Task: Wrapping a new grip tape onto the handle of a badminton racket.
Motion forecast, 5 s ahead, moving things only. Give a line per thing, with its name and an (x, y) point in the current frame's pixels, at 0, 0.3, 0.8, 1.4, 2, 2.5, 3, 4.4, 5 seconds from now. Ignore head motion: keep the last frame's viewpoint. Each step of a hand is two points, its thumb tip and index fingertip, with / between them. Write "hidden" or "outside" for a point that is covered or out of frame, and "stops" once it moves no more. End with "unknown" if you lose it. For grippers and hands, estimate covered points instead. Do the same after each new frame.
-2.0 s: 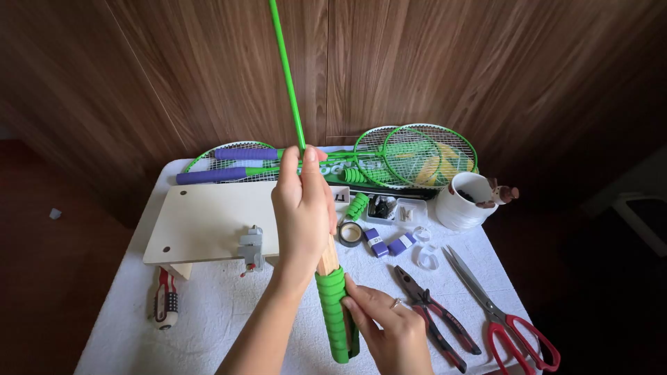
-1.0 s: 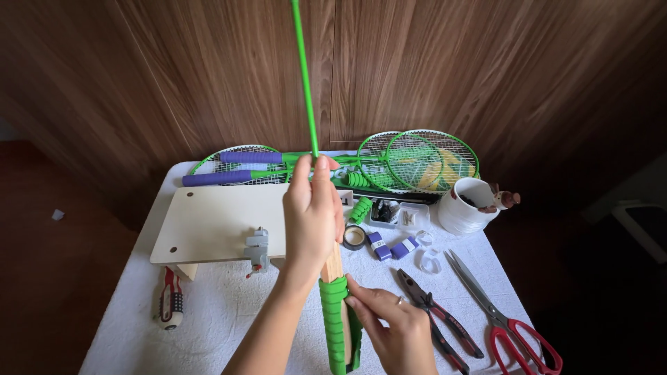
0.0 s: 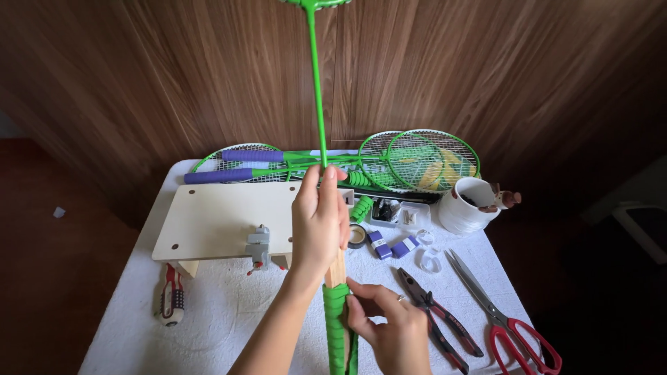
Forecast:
green badminton racket with wooden handle: (317, 85) (318, 90) (331, 93) (299, 95) (250, 98) (199, 101) (165, 61) (269, 237) (309, 250)
old split green grip: (339, 329) (341, 328) (339, 327) (344, 332) (343, 323) (324, 331) (314, 352) (328, 234) (328, 234)
left hand: (329, 172)/(344, 184) (330, 173)/(344, 182) (338, 178)/(352, 190) (314, 184)/(332, 194) (293, 199)/(312, 205) (249, 215)/(278, 213) (203, 175)/(237, 175) (233, 315)/(234, 307) (259, 294)/(258, 282)
right hand: (349, 301)/(353, 284) (353, 292)/(355, 287) (349, 299)/(354, 284) (363, 308)/(355, 272) (343, 322)/(327, 291) (335, 321)/(317, 327) (346, 303)/(342, 291) (462, 256)/(435, 250) (399, 260)/(404, 245)

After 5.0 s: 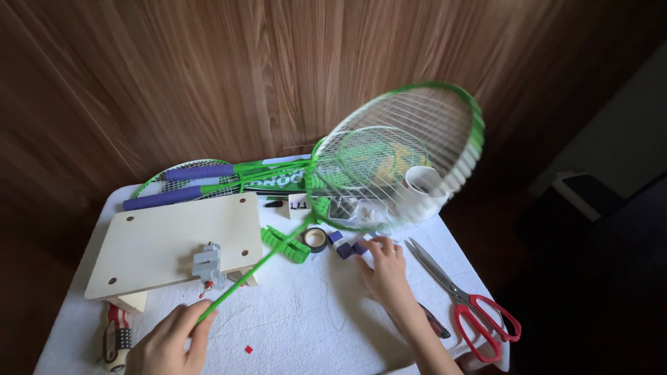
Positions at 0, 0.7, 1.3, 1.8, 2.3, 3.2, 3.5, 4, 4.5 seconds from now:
green badminton racket with wooden handle: (261, 262) (309, 289) (299, 277) (300, 297) (309, 311) (292, 297) stops
purple grip tape: (340, 245) (329, 308) (334, 345) (324, 352) (320, 320) (308, 227) (297, 224) (294, 218) (296, 213)
clear wrapper band: (339, 243) (329, 309) (340, 347) hidden hidden (314, 230) (302, 226) (302, 221) (299, 221)
left hand: (213, 318)/(210, 305) (254, 325)/(256, 310) (245, 313)/(244, 297) (243, 333)/(240, 318) (257, 340)/(252, 325) (305, 239)/(314, 221) (302, 236)/(306, 222) (294, 226)/(299, 207) (302, 229)/(294, 209)
right hand: (357, 259)/(360, 243) (339, 322)/(343, 306) (352, 354)/(348, 347) (342, 355)/(337, 354) unknown

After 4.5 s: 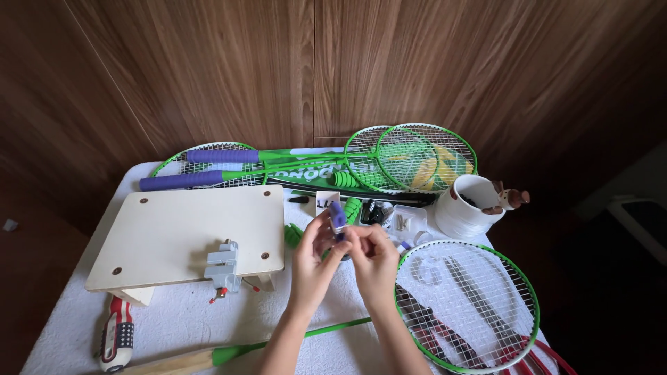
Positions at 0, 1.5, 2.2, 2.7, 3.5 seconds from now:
purple grip tape: (338, 220) (333, 236) (337, 238) (335, 252) (335, 249)
clear wrapper band: (340, 229) (355, 224) (332, 239) (339, 243) (411, 230)
left hand: (340, 238)/(332, 213) (322, 234)/(337, 217) (315, 222)/(337, 223) (317, 224)/(331, 217) (315, 230)/(332, 233)
right hand: (350, 233)/(350, 229) (378, 221)/(369, 227) (369, 223)/(348, 217) (351, 239)/(345, 231) (428, 214)/(424, 201)

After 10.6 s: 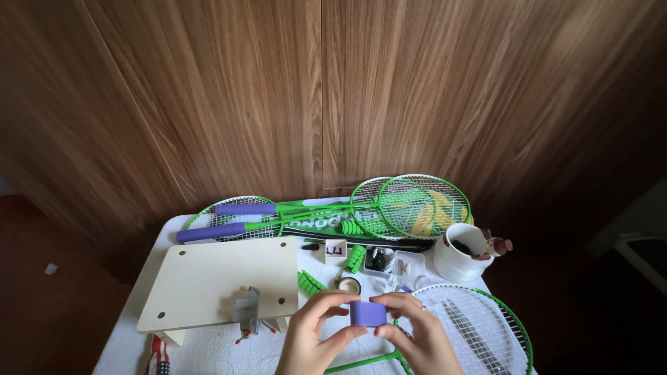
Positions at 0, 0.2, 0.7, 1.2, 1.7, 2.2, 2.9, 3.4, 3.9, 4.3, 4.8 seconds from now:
green badminton racket with wooden handle: (349, 366) (349, 366) (349, 366) (349, 366) (349, 366) (349, 366) (349, 366) outside (327, 313) (343, 238) (380, 237)
purple grip tape: (368, 314) (358, 313) (366, 313) (360, 313) (346, 296) (354, 321) (484, 233) (488, 265) (491, 287) (397, 295) (348, 308)
left hand: (363, 332)/(356, 300) (347, 324)/(345, 291) (343, 330)/(342, 299) (346, 328)/(344, 297) (338, 301)/(337, 281) (330, 304)/(344, 291) unknown
right hand: (374, 332)/(376, 304) (386, 345)/(379, 293) (390, 330)/(377, 304) (392, 317)/(381, 313) (380, 302)/(382, 289) (359, 355)/(366, 302) (588, 149)/(570, 142) unknown

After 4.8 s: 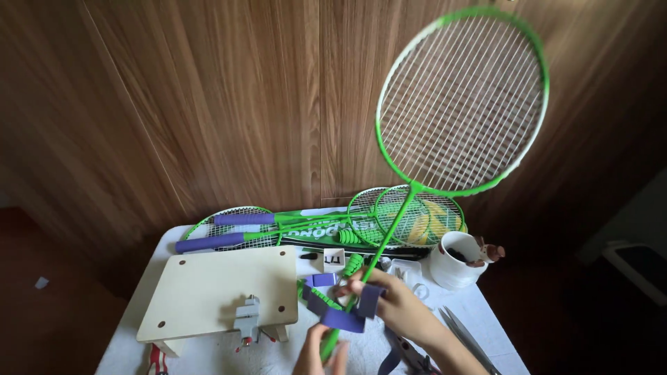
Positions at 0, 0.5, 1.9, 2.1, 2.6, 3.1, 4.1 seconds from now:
green badminton racket with wooden handle: (384, 245) (449, 191) (401, 170) (376, 163) (371, 153) (389, 158) (380, 171)
purple grip tape: (349, 316) (434, 288) (398, 308) (396, 324) (385, 344) (378, 344) (378, 346)
left hand: (342, 340)/(333, 321) (325, 363)/(315, 331) (374, 339)/(370, 308) (366, 337)/(359, 304) (352, 338)/(363, 308) (331, 343)/(361, 315) (349, 349)/(358, 324)
right hand: (353, 286)/(345, 285) (413, 259)/(404, 263) (382, 262)/(369, 246) (386, 291)/(394, 252) (383, 360)/(391, 293) (393, 346)/(387, 339) (387, 350)/(382, 331)

